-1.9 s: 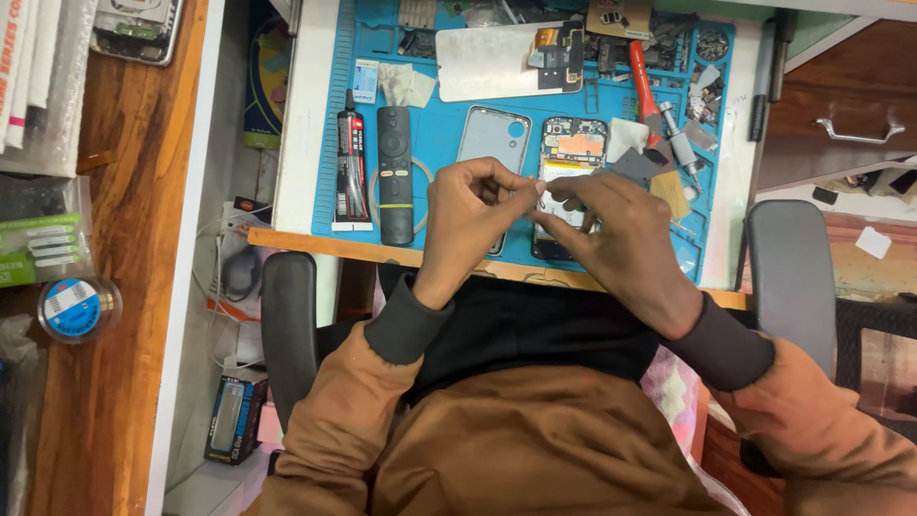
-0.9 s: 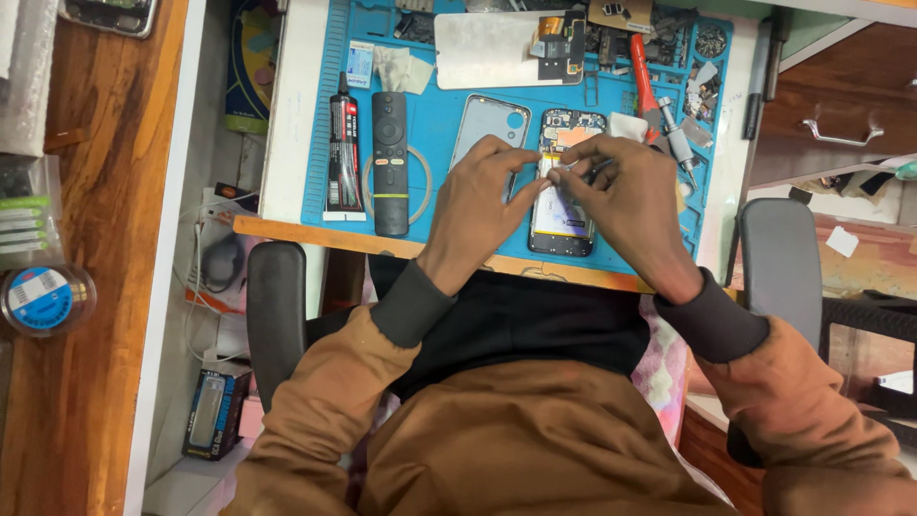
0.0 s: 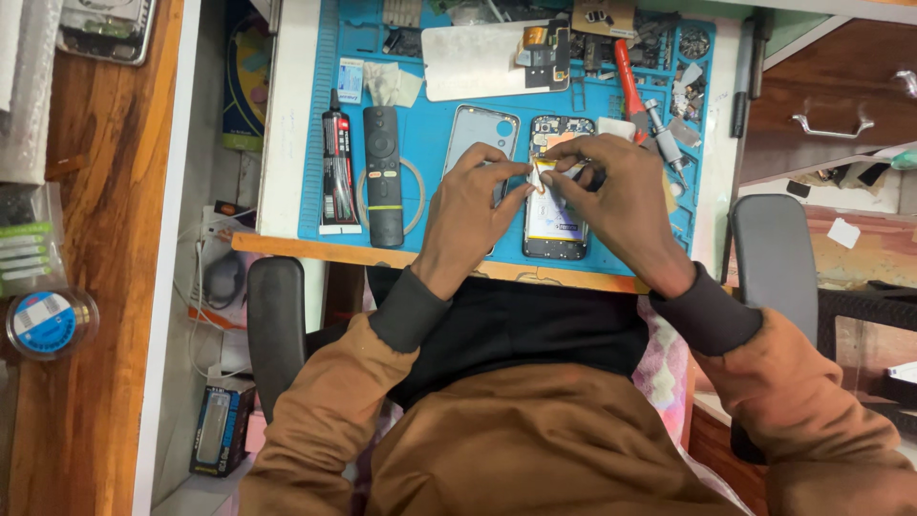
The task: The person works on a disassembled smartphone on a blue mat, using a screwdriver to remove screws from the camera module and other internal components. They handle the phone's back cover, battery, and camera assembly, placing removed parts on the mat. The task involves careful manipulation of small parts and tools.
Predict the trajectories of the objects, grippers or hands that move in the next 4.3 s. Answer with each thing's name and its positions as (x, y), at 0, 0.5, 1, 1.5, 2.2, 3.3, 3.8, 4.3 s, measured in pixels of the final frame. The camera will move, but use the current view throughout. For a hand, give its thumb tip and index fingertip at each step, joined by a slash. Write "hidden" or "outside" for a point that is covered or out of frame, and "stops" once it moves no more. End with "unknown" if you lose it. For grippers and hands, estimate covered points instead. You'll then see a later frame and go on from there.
right hand: (550, 179)/(553, 150) (546, 183)/(552, 148) (545, 183)/(543, 152) (546, 185)/(544, 149) (573, 167)/(542, 152) (571, 179)/(540, 159) stops

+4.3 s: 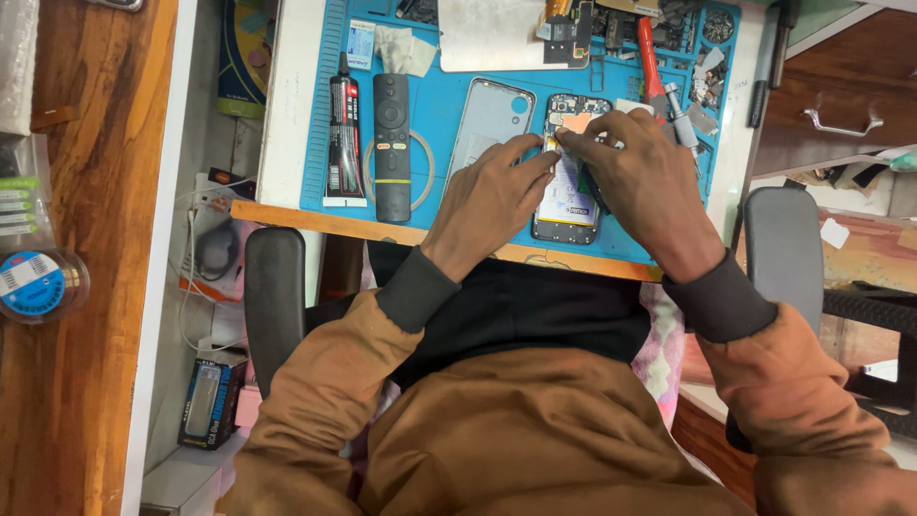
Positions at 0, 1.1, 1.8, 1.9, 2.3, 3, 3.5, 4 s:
right hand: (592, 157)/(565, 137) (595, 156)/(563, 132) (600, 158)/(568, 137) (600, 162)/(566, 136) (569, 163)/(571, 148) (593, 163)/(565, 135) (584, 164)/(562, 135) (585, 151)/(566, 134)

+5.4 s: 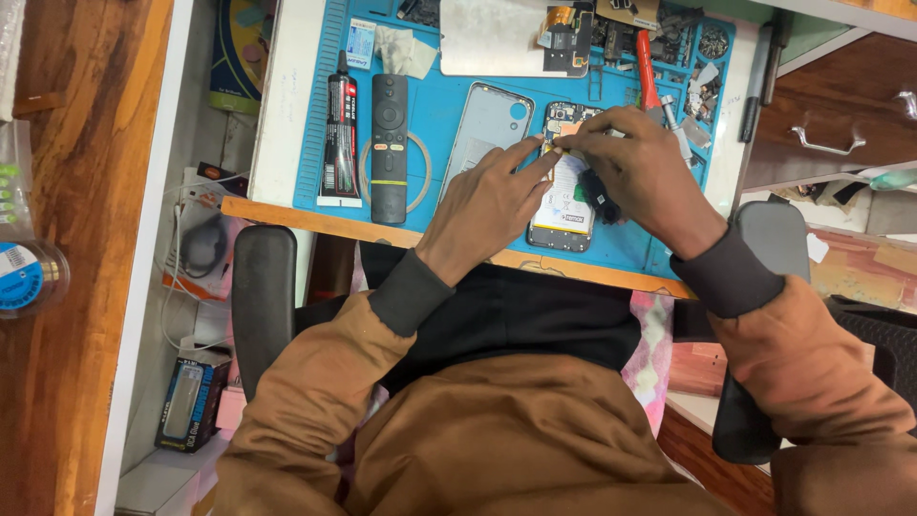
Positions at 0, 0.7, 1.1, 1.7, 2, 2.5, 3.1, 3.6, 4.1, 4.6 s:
right hand: (588, 157)/(563, 141) (592, 143)/(573, 137) (587, 155)/(564, 140) (577, 174)/(576, 161) (592, 165)/(564, 144) (596, 158)/(562, 137) (587, 160)/(564, 147) (588, 159)/(567, 141) (566, 163)/(571, 136) (572, 166)/(568, 146)

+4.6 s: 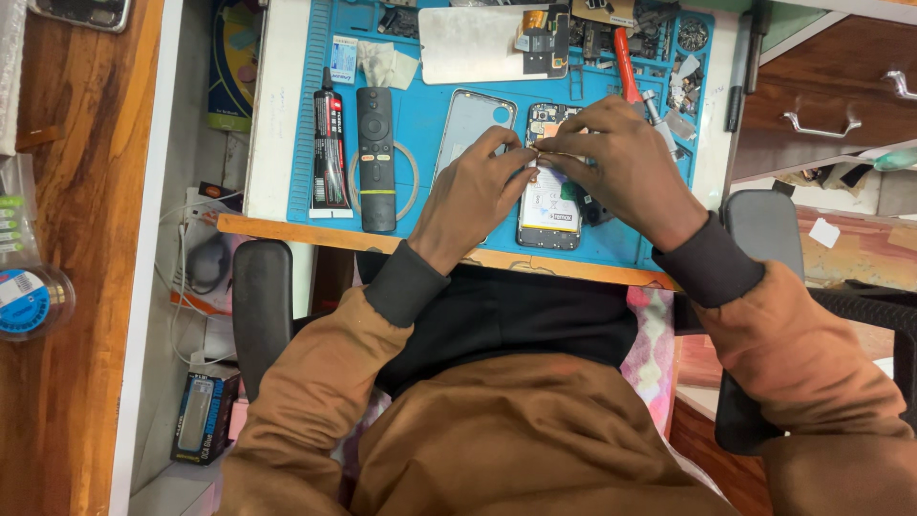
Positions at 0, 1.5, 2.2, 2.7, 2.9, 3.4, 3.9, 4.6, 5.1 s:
opened smartphone with exposed battery: (553, 176) (555, 181) (556, 178) (565, 176) (566, 178) (579, 169) (572, 174) stops
left hand: (532, 173)/(531, 157) (542, 192)/(525, 105) (543, 193)/(533, 105) (547, 204)/(538, 96) (546, 204)/(540, 96) (538, 176)/(525, 162) (534, 173)/(523, 161) (521, 170)/(515, 160) (526, 178)/(523, 155)
right hand: (552, 164)/(547, 146) (562, 124)/(573, 103) (553, 160)/(571, 77) (560, 163)/(608, 60) (558, 167)/(614, 67) (571, 148)/(640, 46) (570, 157)/(631, 58) (569, 157)/(624, 71) (559, 163)/(622, 66)

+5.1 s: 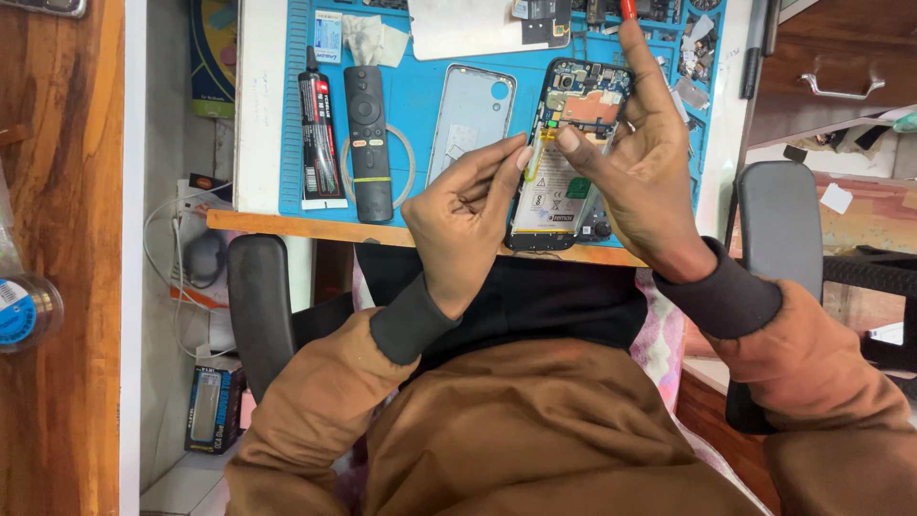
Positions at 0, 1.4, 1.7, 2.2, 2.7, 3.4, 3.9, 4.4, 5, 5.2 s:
opened smartphone with exposed battery: (569, 155) (563, 159) (565, 159) (566, 163) (563, 162) (572, 163) (574, 167) (512, 159) (492, 147) (524, 169)
black motherboard and camera cover: (596, 218) (596, 218) (596, 218) (596, 218) (596, 218) (596, 218) (596, 218) (596, 218) (639, 125) (604, 119)
small orange flex cable: (536, 149) (542, 155) (544, 156) (543, 161) (539, 160) (548, 166) (553, 165) (513, 157) (465, 148) (500, 165)
left hand: (522, 159)/(519, 133) (541, 181)/(542, 141) (542, 184)/(544, 143) (542, 181)/(539, 155) (536, 177)/(531, 152) (552, 191)/(541, 150) (558, 205)/(501, 93) (500, 149)/(498, 101) (425, 124)/(476, 82) (461, 148)/(506, 101)
right hand: (558, 141)/(627, 29) (563, 141)/(613, 38) (562, 142)/(614, 43) (553, 147)/(611, 45) (554, 147)/(608, 46) (559, 145)/(623, 45) (563, 137)/(604, 43) (589, 211)/(591, 144) (668, 104)/(650, 74) (645, 109)/(648, 95)

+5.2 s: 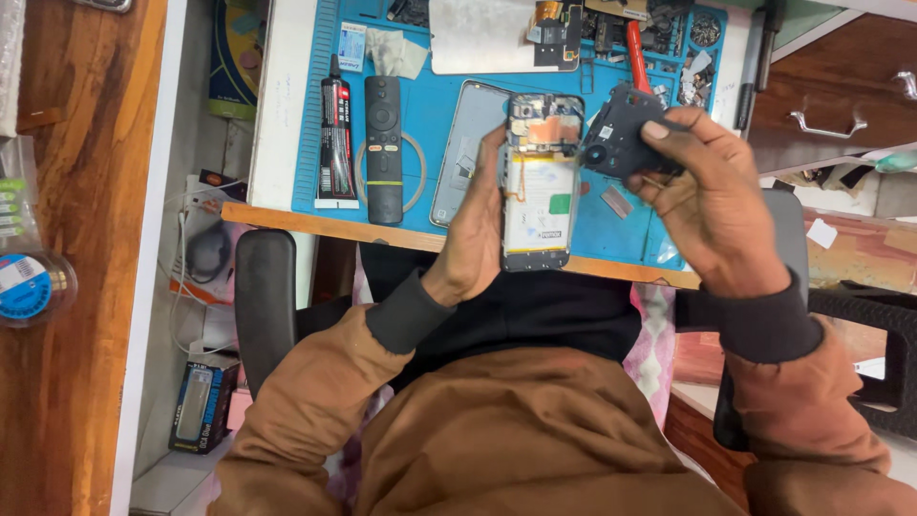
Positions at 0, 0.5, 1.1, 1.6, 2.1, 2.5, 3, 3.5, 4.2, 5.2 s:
opened smartphone with exposed battery: (540, 182) (560, 201) (555, 209) (557, 211) (559, 211) (557, 215) (561, 224) (567, 230) (582, 240) (581, 234)
black motherboard and camera cover: (629, 135) (570, 156) (557, 173) (558, 175) (560, 179) (561, 182) (564, 186) (573, 192) (594, 208) (596, 207)
small orange flex cable: (517, 178) (541, 205) (533, 216) (532, 218) (533, 220) (533, 225) (531, 230) (538, 239) (551, 254) hidden
left hand: (482, 159)/(525, 119) (508, 175)/(530, 130) (498, 164)/(542, 122) (513, 168)/(554, 130) (515, 169)/(552, 134) (519, 172)/(554, 147) (523, 172)/(561, 160) (533, 187)/(567, 177) (553, 205)/(577, 200) (561, 209)/(573, 197)
right hand: (656, 133)/(660, 121) (596, 168)/(612, 146) (594, 180)/(581, 182) (592, 180)/(584, 190) (594, 187)/(584, 191) (591, 189)/(592, 202) (606, 175)/(596, 150) (615, 175)/(609, 159) (603, 186)/(592, 175) (592, 188)/(591, 178)

